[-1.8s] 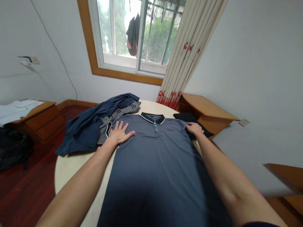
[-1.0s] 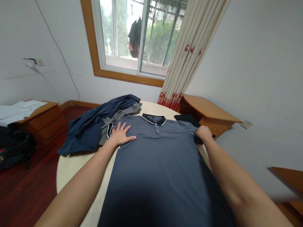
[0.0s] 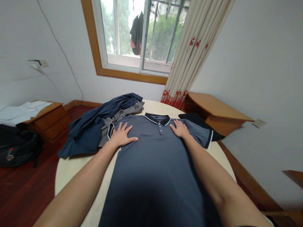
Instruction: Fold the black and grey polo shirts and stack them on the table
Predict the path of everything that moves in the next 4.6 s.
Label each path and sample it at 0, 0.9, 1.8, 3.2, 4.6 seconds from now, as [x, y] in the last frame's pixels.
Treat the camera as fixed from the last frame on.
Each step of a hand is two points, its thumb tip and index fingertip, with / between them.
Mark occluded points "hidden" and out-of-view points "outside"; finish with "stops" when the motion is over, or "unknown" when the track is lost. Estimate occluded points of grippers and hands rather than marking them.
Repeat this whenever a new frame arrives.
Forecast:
right hand: [170, 124]/[174, 121] [163, 138]/[161, 134] [170, 123]/[174, 120] [158, 135]/[158, 133] [158, 134]/[158, 132]

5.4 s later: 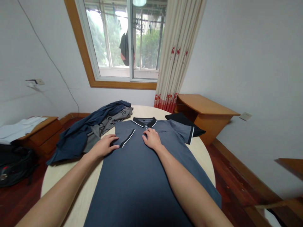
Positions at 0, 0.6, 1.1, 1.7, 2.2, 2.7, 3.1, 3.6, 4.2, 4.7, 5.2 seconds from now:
grey polo shirt with black collar: [142, 167] [143, 169] [143, 166] [143, 166] [143, 164] [147, 164] stops
left hand: [119, 145]/[119, 138] [108, 143]/[112, 142] [124, 132]/[122, 128] [130, 131]/[126, 126] [129, 130]/[125, 125] [131, 133]/[126, 127] [131, 133]/[126, 128] unknown
right hand: [143, 135]/[143, 134] [143, 136]/[143, 134] [143, 135]/[143, 134] [143, 135]/[143, 134] [143, 135]/[143, 134] [182, 125]/[184, 124] [182, 129]/[189, 130] [184, 132]/[187, 128] [166, 125]/[165, 126] [164, 131]/[165, 129] [164, 131]/[163, 131]

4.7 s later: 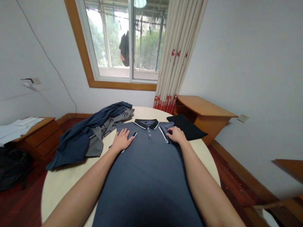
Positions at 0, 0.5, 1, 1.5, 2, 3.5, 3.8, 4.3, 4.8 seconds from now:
grey polo shirt with black collar: [150, 167] [150, 167] [150, 167] [150, 165] [150, 166] [146, 163] [147, 166] [147, 172] [147, 171]
right hand: [167, 133]/[168, 131] [167, 134]/[165, 134] [172, 130]/[172, 131] [162, 127]/[166, 126] [160, 128]/[165, 126] [159, 129]/[163, 126] [159, 136]/[161, 131] [166, 162]/[165, 152] [172, 172]/[171, 158]

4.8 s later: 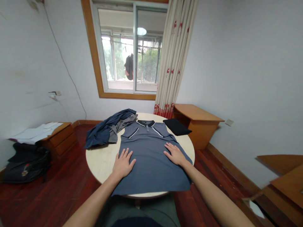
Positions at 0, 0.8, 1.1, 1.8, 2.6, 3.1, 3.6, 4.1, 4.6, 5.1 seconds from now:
grey polo shirt with black collar: [148, 151] [150, 154] [151, 153] [155, 153] [156, 149] [155, 150] [155, 147] [157, 147] stops
left hand: [134, 160]/[132, 152] [124, 173]/[127, 164] [128, 167]/[130, 151] [128, 132]/[129, 130] [140, 124]/[141, 123] [144, 127]/[142, 124] [143, 125]/[141, 122] [143, 141]/[142, 135] [140, 177]/[143, 167] [141, 182]/[141, 184]
right hand: [164, 152]/[164, 146] [166, 155]/[165, 148] [162, 149]/[161, 146] [143, 148]/[143, 144] [149, 152]/[146, 152] [149, 156]/[146, 155] [148, 151]/[146, 150] [147, 153]/[145, 151] [144, 163]/[143, 161] [147, 167]/[144, 164]

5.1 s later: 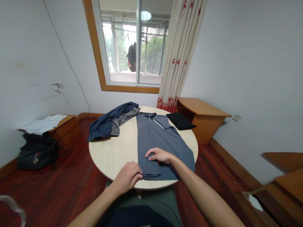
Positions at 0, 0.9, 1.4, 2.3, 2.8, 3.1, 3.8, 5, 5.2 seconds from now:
grey polo shirt with black collar: [160, 142] [160, 144] [159, 145] [156, 144] [157, 145] [157, 145] [155, 143] [153, 142] [153, 142]
left hand: [142, 174]/[142, 176] [154, 169]/[155, 154] [155, 168]/[155, 153] [154, 162]/[156, 153] [146, 134]/[147, 131] stops
right hand: [148, 159]/[145, 157] [142, 140]/[141, 134] [134, 128]/[138, 123] [154, 117]/[154, 116] [167, 124]/[169, 123] [165, 122]/[166, 120] [155, 119]/[158, 118] [152, 120]/[154, 117] [152, 119]/[154, 116]

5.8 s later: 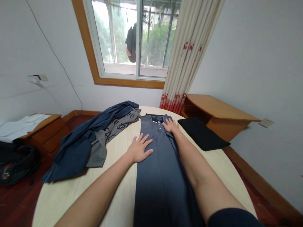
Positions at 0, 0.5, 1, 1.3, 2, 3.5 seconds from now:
grey polo shirt with black collar: [160, 161] [165, 162] [166, 164] [169, 171] [164, 171] [162, 165]
left hand: [153, 150]/[152, 140] [153, 146]/[152, 137] [151, 177]/[152, 159] [149, 200]/[151, 175] [147, 198]/[150, 175] outside/[198, 206]

